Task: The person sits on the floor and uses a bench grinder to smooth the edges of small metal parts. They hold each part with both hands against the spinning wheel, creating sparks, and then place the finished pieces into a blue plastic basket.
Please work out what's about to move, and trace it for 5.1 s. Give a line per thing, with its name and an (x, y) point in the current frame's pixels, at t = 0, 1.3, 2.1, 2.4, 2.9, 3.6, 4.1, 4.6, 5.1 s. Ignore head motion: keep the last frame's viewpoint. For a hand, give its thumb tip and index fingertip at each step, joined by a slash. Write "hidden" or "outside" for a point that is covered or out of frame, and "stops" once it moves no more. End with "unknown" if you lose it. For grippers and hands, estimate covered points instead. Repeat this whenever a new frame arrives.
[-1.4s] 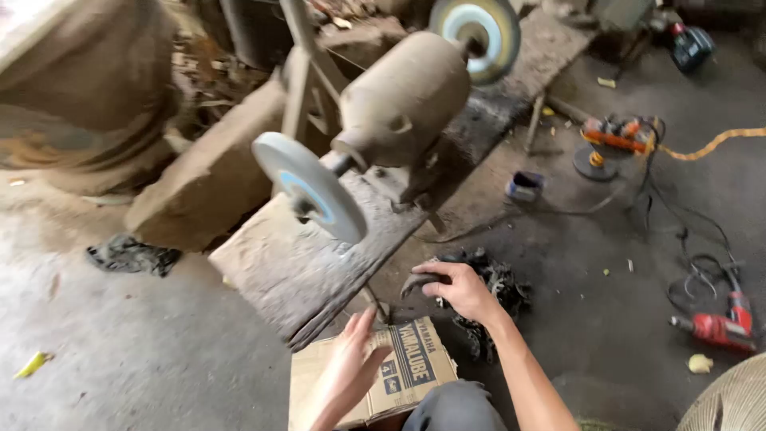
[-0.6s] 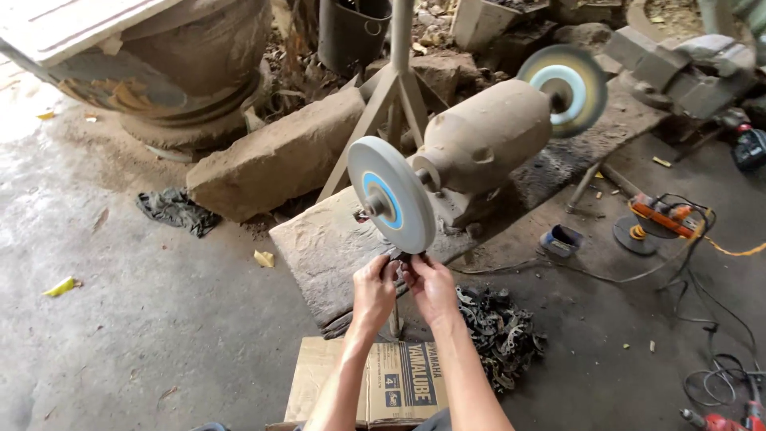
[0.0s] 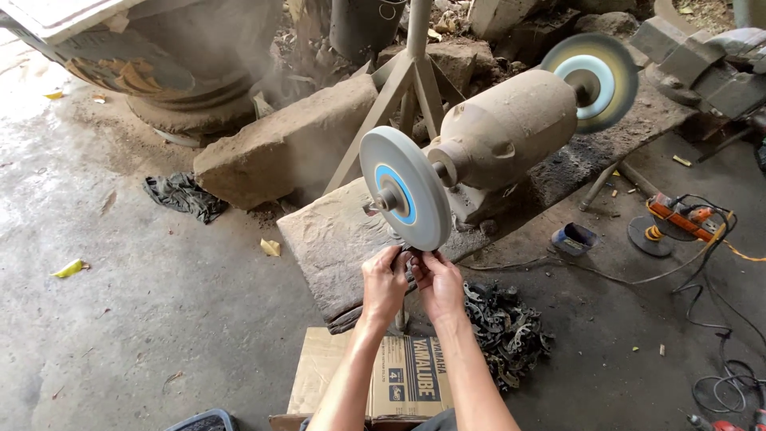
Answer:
left hand: (406, 251)/(411, 254) (404, 261)/(409, 260) (399, 271)/(404, 274) (406, 272)/(408, 278) (411, 270)/(416, 274) (396, 276)/(404, 279) (402, 268)/(405, 271) (384, 275)/(388, 275) (397, 270)/(399, 273)
right hand: (426, 247)/(426, 247) (421, 250)/(422, 248) (411, 253)/(411, 251) (419, 251)/(418, 249) (423, 249)/(421, 251) (407, 254)/(405, 254) (418, 251)/(417, 251) (403, 254)/(401, 250) (414, 247)/(410, 247)

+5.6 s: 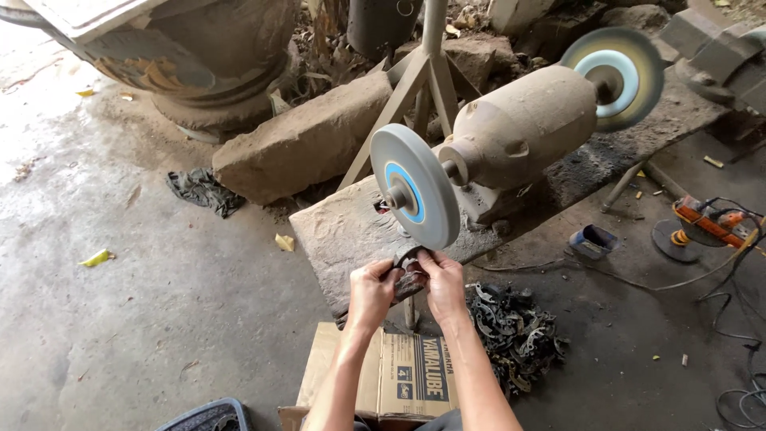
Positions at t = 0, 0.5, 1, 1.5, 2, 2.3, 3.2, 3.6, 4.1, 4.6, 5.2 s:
curved metal brake shoe: (407, 254) (418, 251) (422, 247) (421, 247) (420, 248) (426, 250) (421, 251) (416, 248) (418, 249) (410, 249) (410, 251)
left hand: (402, 274)/(403, 279) (412, 263)/(416, 262) (423, 245)/(428, 246) (423, 247)/(425, 248) (417, 256)/(419, 259) (424, 253)/(428, 256) (416, 256)/(417, 255) (411, 253)/(415, 254) (411, 257)/(412, 253) (403, 263)/(406, 263) (401, 262)/(407, 261)
right hand: (420, 251)/(417, 249) (438, 251)/(437, 250) (449, 245)/(447, 246) (446, 245)/(443, 245) (438, 250)/(434, 250) (449, 246)/(442, 246) (439, 248)/(435, 246) (436, 246)/(432, 246) (438, 249)/(434, 245) (424, 245)/(423, 245) (425, 247)/(422, 245)

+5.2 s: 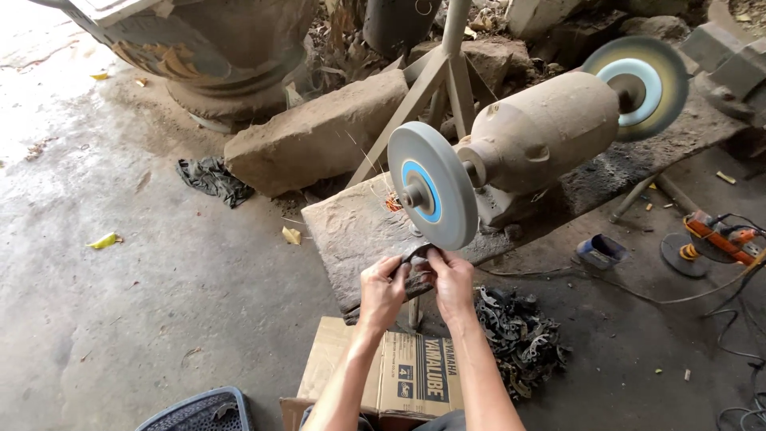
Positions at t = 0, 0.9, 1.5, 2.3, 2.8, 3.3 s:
curved metal brake shoe: (415, 251) (424, 251) (441, 251) (429, 253) stops
left hand: (406, 263)/(413, 262) (419, 272)/(423, 278) (432, 259)/(436, 252) (418, 273)/(421, 273) (422, 265)/(426, 265) (417, 262)/(419, 258)
right hand: (430, 249)/(427, 246) (438, 245)/(435, 248) (458, 254)/(457, 252) (440, 255)/(438, 254) (447, 250)/(446, 249) (442, 249)/(441, 248)

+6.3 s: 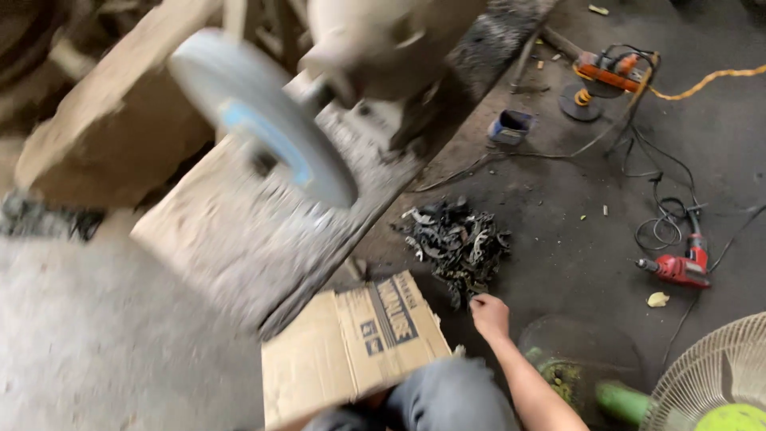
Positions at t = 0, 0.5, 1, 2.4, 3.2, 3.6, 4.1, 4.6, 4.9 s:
curved metal brake shoe with shiny rim: hidden hidden (419, 268) (280, 246) (283, 237) (280, 237) (277, 243) (278, 244) (284, 239)
right hand: (474, 302)/(473, 299) (435, 276)/(435, 271) (420, 259)/(419, 269) (308, 228)/(309, 223) (321, 225)/(322, 220) (316, 224)/(314, 217) stops

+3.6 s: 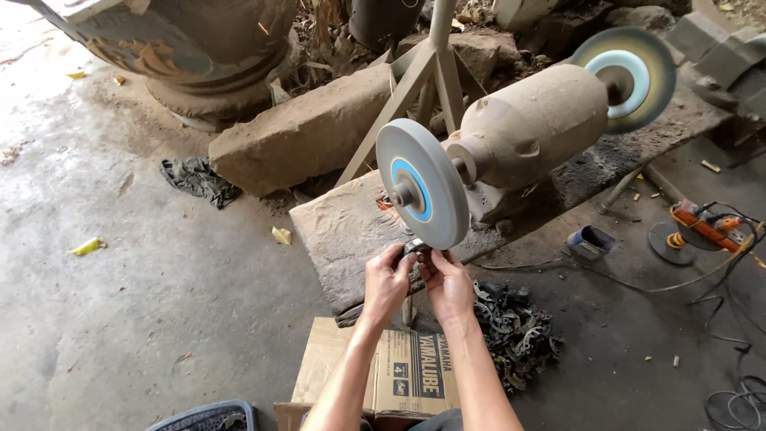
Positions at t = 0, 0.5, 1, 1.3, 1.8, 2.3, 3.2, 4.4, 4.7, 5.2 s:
left hand: (417, 254)/(418, 251) (413, 259)/(413, 258) (414, 257)/(415, 252) (418, 257)/(419, 252) (399, 264)/(400, 255) (414, 265)/(416, 263) (416, 259)/(416, 252) (413, 267)/(415, 265) (407, 270)/(411, 267) (399, 267)/(403, 259)
right hand: (437, 247)/(435, 243) (434, 247)/(433, 243) (435, 246)/(435, 242) (439, 245)/(439, 242) (422, 249)/(421, 245) (434, 245)/(434, 245) (437, 245)/(435, 245) (433, 247)/(431, 244) (424, 246)/(422, 247) (421, 248)/(418, 249)

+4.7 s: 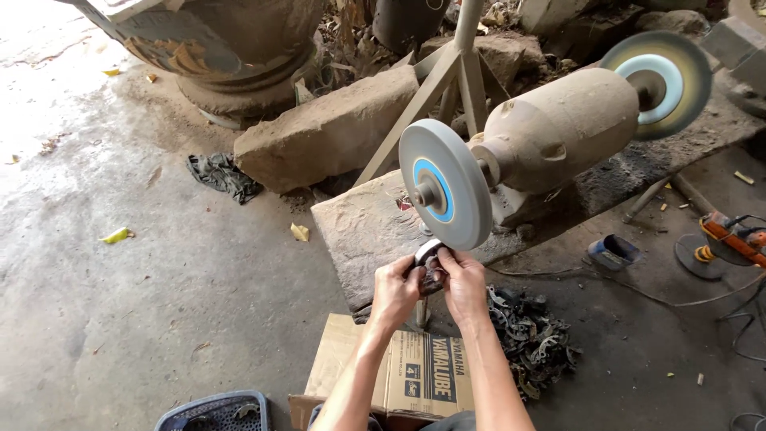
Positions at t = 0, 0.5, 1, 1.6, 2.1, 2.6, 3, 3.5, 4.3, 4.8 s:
left hand: (423, 269)/(427, 267) (416, 266)/(420, 258) (408, 266)/(412, 257) (411, 266)/(416, 258) (416, 265)/(420, 257) (408, 266)/(413, 257) stops

